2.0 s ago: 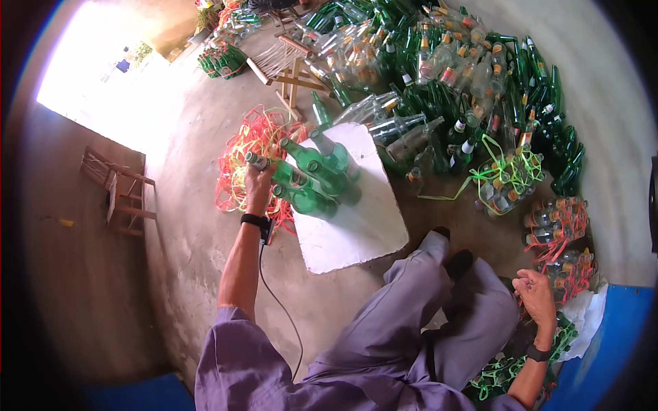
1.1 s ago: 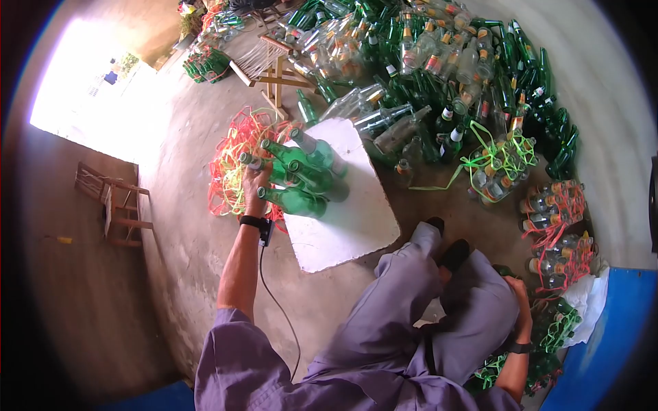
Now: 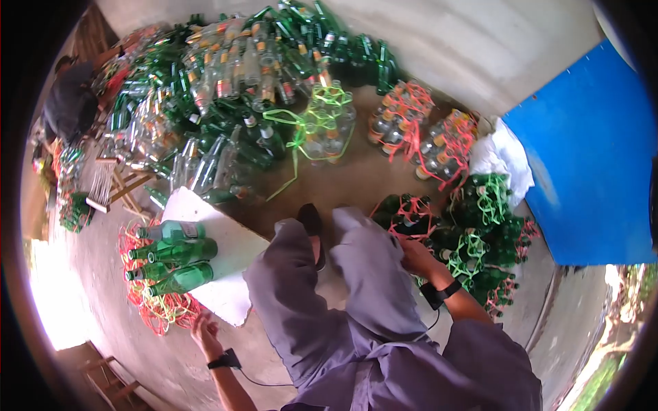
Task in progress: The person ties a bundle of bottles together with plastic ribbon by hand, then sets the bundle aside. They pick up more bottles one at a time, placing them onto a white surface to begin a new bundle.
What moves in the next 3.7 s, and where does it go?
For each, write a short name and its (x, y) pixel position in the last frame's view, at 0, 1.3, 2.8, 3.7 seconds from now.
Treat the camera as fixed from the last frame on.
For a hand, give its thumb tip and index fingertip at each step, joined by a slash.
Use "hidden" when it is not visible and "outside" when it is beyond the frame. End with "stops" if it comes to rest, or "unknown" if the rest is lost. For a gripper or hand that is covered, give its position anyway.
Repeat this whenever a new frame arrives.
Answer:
bundle of green bottles tied with red ribbon: (404, 219) (400, 223) (416, 207) (423, 203)
left hand: (202, 318)/(203, 312) (284, 279)/(276, 263) (282, 273)/(272, 256) (289, 274)/(280, 257)
right hand: (395, 259)/(393, 249) (405, 242)/(404, 213) (425, 210)/(428, 176) (453, 272)/(470, 255)

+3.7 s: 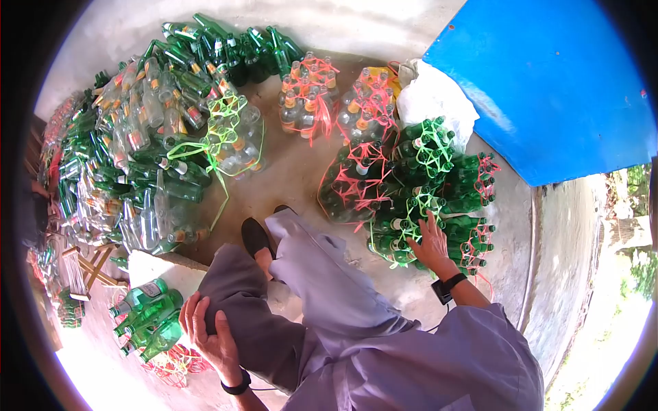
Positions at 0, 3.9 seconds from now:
left hand: (219, 314)/(207, 301) (187, 317)/(190, 310)
right hand: (410, 241)/(423, 218) (350, 224)/(354, 221)

